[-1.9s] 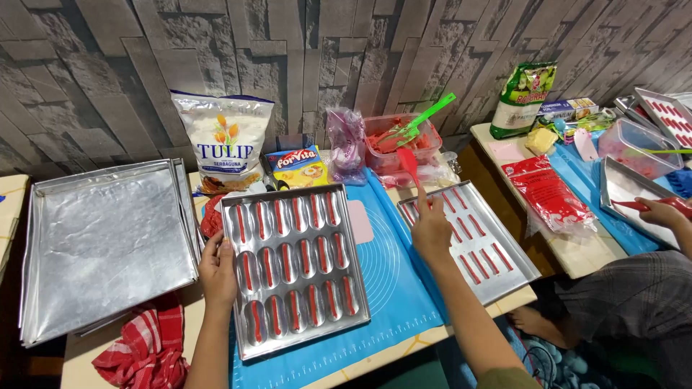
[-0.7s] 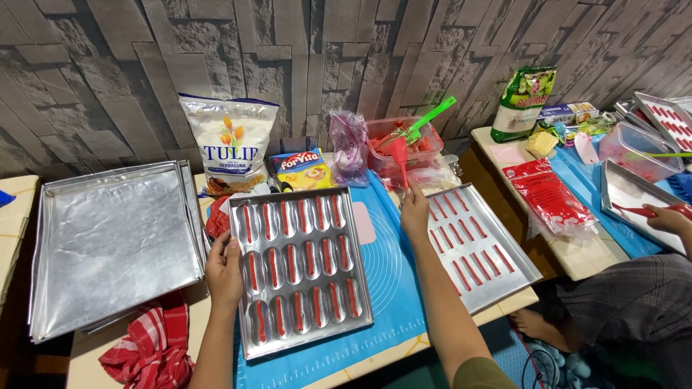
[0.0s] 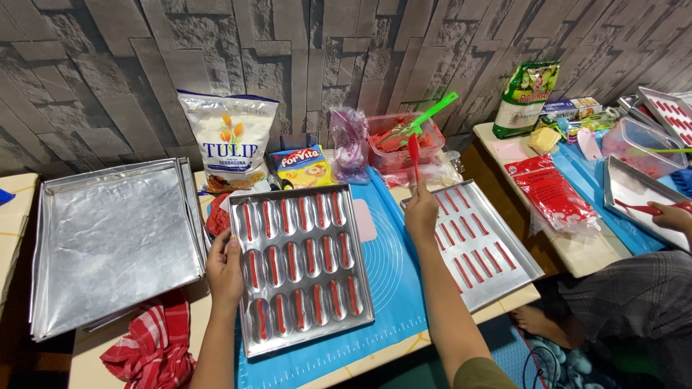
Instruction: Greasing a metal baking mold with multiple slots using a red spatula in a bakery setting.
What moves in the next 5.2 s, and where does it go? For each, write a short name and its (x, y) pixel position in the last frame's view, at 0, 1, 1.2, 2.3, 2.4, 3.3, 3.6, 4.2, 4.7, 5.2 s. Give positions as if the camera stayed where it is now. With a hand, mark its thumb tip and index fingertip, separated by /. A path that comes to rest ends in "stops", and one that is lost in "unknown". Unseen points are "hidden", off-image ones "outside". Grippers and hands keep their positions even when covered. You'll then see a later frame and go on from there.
metal baking mold with oval slots: (302, 267) (299, 263) (292, 252) (297, 246) stops
red silicone spatula: (416, 169) (424, 189) (411, 170) (343, 265) (343, 266) (348, 264) (346, 264) (347, 265) (347, 265) (375, 252)
left hand: (232, 242)/(231, 229) (228, 243)/(225, 229) (223, 244)/(217, 229) (226, 257)/(221, 240) (228, 259)/(221, 242) (234, 261)/(220, 241) (234, 261)/(220, 240) (235, 261)/(223, 241) (236, 261)/(223, 241) (229, 260)/(223, 239)
right hand: (417, 192)/(420, 174) (423, 216)/(431, 195) (394, 211)/(396, 193) (345, 289)/(339, 275) (345, 289)/(338, 274) (350, 287)/(344, 273) (348, 286)/(343, 272) (348, 287)/(343, 273) (350, 288)/(344, 273) (383, 263)/(375, 256)

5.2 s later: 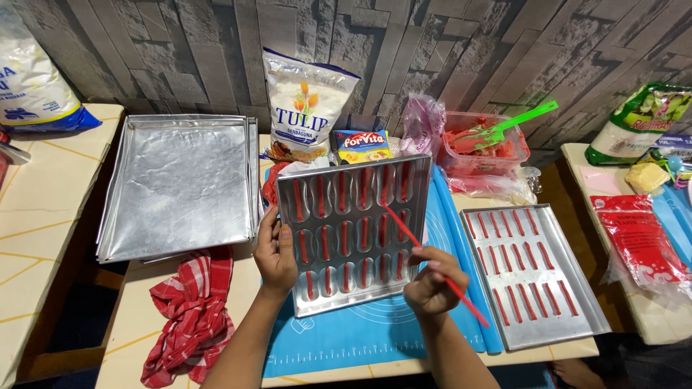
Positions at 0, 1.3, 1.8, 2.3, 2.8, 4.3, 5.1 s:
red silicone spatula: (432, 263) (408, 242) (408, 242) (407, 241) (404, 239) (402, 238) (479, 198)
right hand: (440, 278)/(432, 267) (414, 254)/(413, 248) (415, 254)/(414, 248) (413, 251)/(412, 247) (411, 250)/(410, 245) (408, 248)/(407, 243) (501, 209)/(495, 203)

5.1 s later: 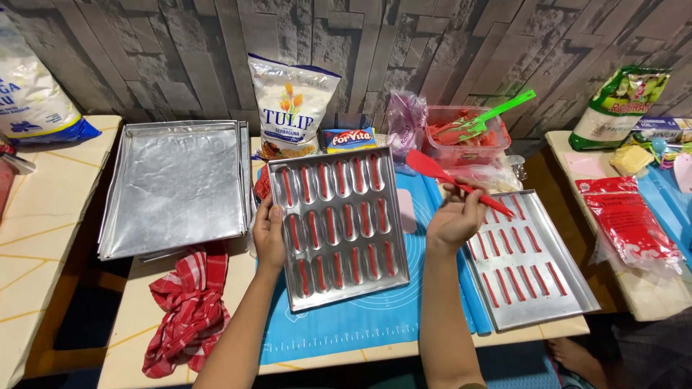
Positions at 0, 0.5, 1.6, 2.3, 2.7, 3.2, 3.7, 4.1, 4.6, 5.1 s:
red silicone spatula: (458, 184) (420, 190) (457, 203) (398, 232) (392, 231) (392, 233) (390, 232) (411, 233) (404, 223) (403, 224)
left hand: (276, 211)/(274, 194) (289, 212)/(287, 196) (273, 227)/(283, 228) (270, 244)/(272, 247) (274, 245)/(274, 250) (273, 245)/(276, 248) (277, 244)/(283, 242) (275, 242)/(276, 247) stops
right hand: (480, 192)/(474, 188) (431, 189)/(428, 186) (474, 209)/(455, 204) (394, 238)/(391, 232) (387, 237)/(385, 230) (385, 239)/(384, 231) (385, 237)/(383, 229) (411, 239)/(406, 230) (401, 220)/(403, 221) (401, 222)/(402, 222)

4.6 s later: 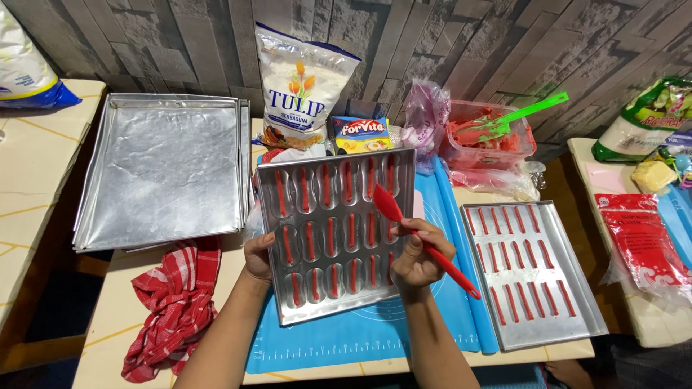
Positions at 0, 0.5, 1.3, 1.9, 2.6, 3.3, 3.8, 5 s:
red silicone spatula: (422, 240) (420, 240) (446, 234) (453, 239) (471, 230) (412, 251) (415, 251) (429, 249)
left hand: (276, 238)/(274, 245) (276, 237)/(274, 243) (275, 234)/(280, 240) (278, 227)/(272, 234) (268, 242)/(271, 249) (257, 242)/(266, 239) stops
right hand: (418, 236)/(421, 236) (418, 238)/(418, 237) (448, 240)/(443, 231) (452, 234)/(446, 231) (484, 238)/(465, 225) (403, 268)/(398, 243) (409, 271)/(402, 242) (430, 262)/(415, 239)

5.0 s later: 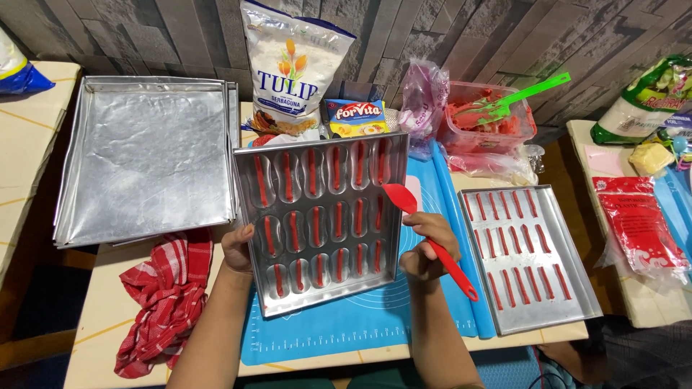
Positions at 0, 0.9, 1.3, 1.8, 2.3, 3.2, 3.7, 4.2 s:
red silicone spatula: (429, 240) (429, 240) (424, 235) (444, 229) (436, 227) (382, 258) stops
right hand: (430, 254)/(414, 229) (429, 253)/(413, 229) (422, 249)/(409, 228) (439, 229)/(435, 222) (433, 226)/(428, 220) (372, 265)/(373, 251) (368, 260)/(368, 249) (368, 259)/(368, 247)

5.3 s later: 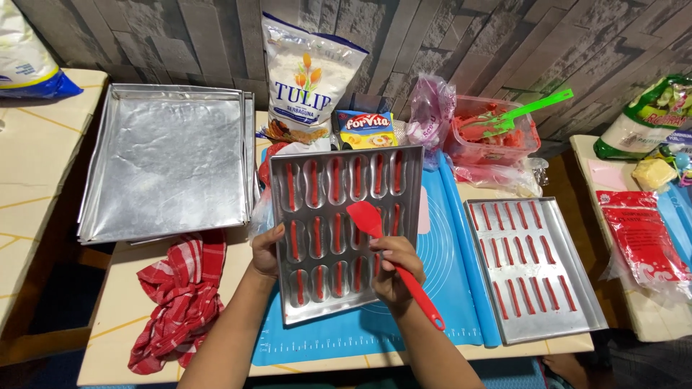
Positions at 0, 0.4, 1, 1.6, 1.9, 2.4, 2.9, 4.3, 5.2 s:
metal baking mold with oval slots: (347, 233) (354, 233) (358, 236) (361, 239) (360, 241) (360, 239) (365, 238) (370, 242) (372, 245)
red silicone spatula: (395, 261) (384, 263) (386, 264) (408, 260) (417, 248) (381, 258) (376, 264) (381, 264) (408, 238)
left hand: (285, 231)/(291, 234) (293, 233)/(304, 234) (297, 234)/(308, 236) (300, 237)/(314, 233) (300, 230)/(318, 225) (304, 227)/(318, 219) (307, 231)/(320, 227) (316, 236)/(314, 244) (316, 235)/(320, 242)
right hand: (386, 265)/(385, 256) (372, 267)/(374, 256) (375, 267)/(375, 255) (406, 265)/(396, 254) (418, 249)/(406, 243) (371, 258)/(367, 251) (367, 271)/(364, 261) (370, 272)/(368, 259) (417, 247)/(415, 234)

